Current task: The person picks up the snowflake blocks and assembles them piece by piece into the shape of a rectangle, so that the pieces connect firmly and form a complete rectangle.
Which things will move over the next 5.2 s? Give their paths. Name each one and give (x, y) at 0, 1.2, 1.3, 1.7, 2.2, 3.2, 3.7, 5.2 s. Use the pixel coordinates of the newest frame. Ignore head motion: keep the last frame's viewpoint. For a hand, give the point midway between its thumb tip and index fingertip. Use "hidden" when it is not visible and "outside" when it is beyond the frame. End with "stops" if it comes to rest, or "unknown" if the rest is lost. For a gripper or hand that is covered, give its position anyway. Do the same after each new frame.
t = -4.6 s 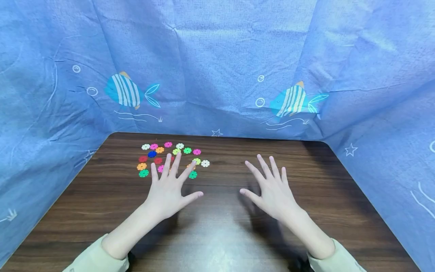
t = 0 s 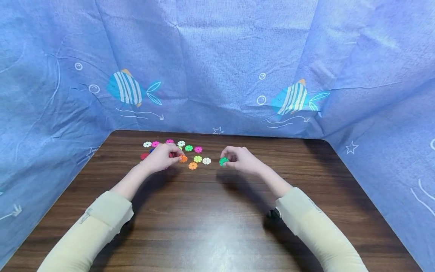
orange snowflake block: (183, 159) (218, 158) (220, 159) (226, 163) (228, 168) (230, 176) (231, 176) (246, 169)
green snowflake block: (224, 162) (243, 159) (242, 160) (239, 164) (238, 168) (234, 178) (237, 177) (252, 174)
left hand: (182, 159) (218, 159) (220, 160) (227, 165) (229, 170) (230, 176) (232, 177) (192, 163)
right hand: (222, 163) (242, 159) (242, 159) (239, 163) (238, 167) (234, 176) (236, 177) (249, 171)

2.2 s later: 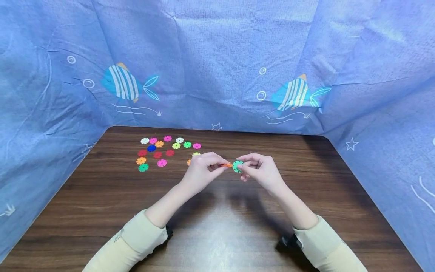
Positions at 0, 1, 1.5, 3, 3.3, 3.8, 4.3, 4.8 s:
orange snowflake block: (228, 165) (230, 174) (231, 174) (246, 167) stops
green snowflake block: (238, 166) (235, 176) (237, 175) (253, 172) stops
left hand: (229, 168) (230, 174) (232, 175) (191, 160) (190, 162) (189, 165) (190, 162) (197, 157)
right hand: (238, 164) (234, 173) (235, 175) (249, 169) (249, 167) (243, 165) stops

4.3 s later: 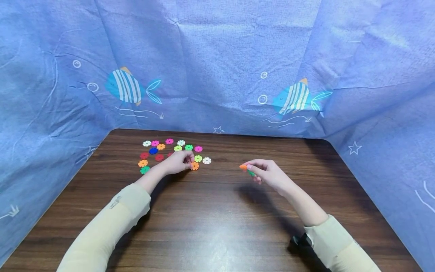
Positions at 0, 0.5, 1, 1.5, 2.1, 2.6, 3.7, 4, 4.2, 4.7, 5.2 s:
orange snowflake block: (244, 167) (245, 168) (238, 166) (232, 163) (229, 166) (228, 167) (230, 171) (231, 171) (231, 171) (233, 173) (239, 168)
green snowflake block: (251, 173) (251, 173) (246, 166) (241, 166) (236, 169) (236, 169) (238, 174) (239, 173) (238, 174) (241, 176) (248, 168)
orange snowflake block: (194, 165) (198, 161) (205, 162) (214, 163) (218, 162) (219, 164) (222, 169) (223, 168) (223, 168) (225, 171) (231, 166)
left hand: (191, 165) (198, 159) (204, 160) (212, 161) (216, 161) (217, 163) (221, 168) (221, 167) (222, 167) (224, 169) (214, 159)
right hand: (245, 168) (245, 167) (239, 166) (234, 165) (229, 168) (228, 169) (230, 172) (230, 172) (230, 172) (233, 174) (239, 169)

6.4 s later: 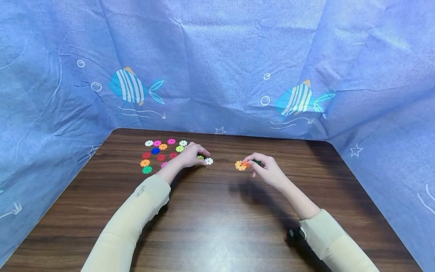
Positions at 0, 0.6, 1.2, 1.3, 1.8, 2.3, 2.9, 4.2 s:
white snowflake block: (209, 161) (208, 162) (208, 162) (208, 161) (210, 158) (212, 156) (219, 158) (227, 164)
left hand: (208, 160) (208, 164) (207, 160) (207, 159) (209, 157) (211, 154) (217, 157) (224, 164)
right hand: (246, 163) (243, 166) (243, 167) (243, 167) (241, 167) (239, 166) (237, 166) (233, 167)

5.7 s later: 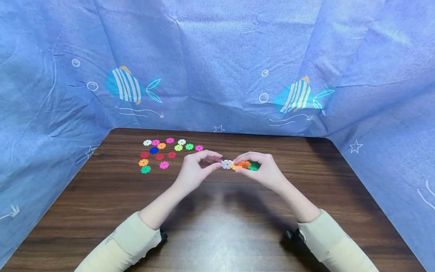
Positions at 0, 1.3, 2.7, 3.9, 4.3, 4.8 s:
orange snowflake block: (245, 165) (254, 165) (253, 164) (250, 163) (248, 162) (245, 163)
orange snowflake block: (236, 166) (245, 167) (245, 166) (243, 168) (241, 168) (238, 169)
white snowflake block: (227, 164) (237, 166) (237, 165) (235, 165) (234, 164) (231, 165)
yellow-green snowflake block: hidden (198, 157) (195, 161) (205, 155) (212, 160) (219, 163)
left hand: (221, 161) (200, 156) (197, 163) (207, 155) (213, 159) (220, 162)
right hand: (236, 168) (244, 167) (244, 168) (240, 167) (239, 166) (235, 167)

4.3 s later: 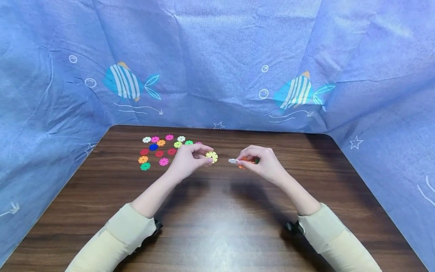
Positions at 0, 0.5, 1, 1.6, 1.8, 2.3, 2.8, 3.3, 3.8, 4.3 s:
orange snowflake block: (247, 159) (245, 160) (242, 162) (244, 164) (245, 165) (247, 167) (253, 165) (261, 161) stops
green snowflake block: (256, 160) (253, 161) (250, 162) (252, 165) (253, 166) (254, 166) (260, 165) (267, 161) (269, 161) hidden
orange snowflake block: (241, 165) (237, 166) (235, 168) (236, 169) (236, 171) (238, 172) (244, 170) (253, 161) stops
white snowflake block: (233, 161) (230, 162) (227, 164) (229, 165) (229, 166) (230, 167) (236, 166) (245, 161) stops
yellow-green snowflake block: (211, 157) (218, 160) (219, 163) (220, 164) (221, 166) (222, 167) (228, 166) (237, 161) stops
left hand: (213, 157) (219, 160) (220, 163) (222, 162) (223, 164) (223, 166) (221, 167) (199, 160) (172, 153) (165, 159)
right hand: (239, 163) (235, 164) (232, 166) (233, 166) (234, 168) (233, 169) (239, 167) (248, 163) stops

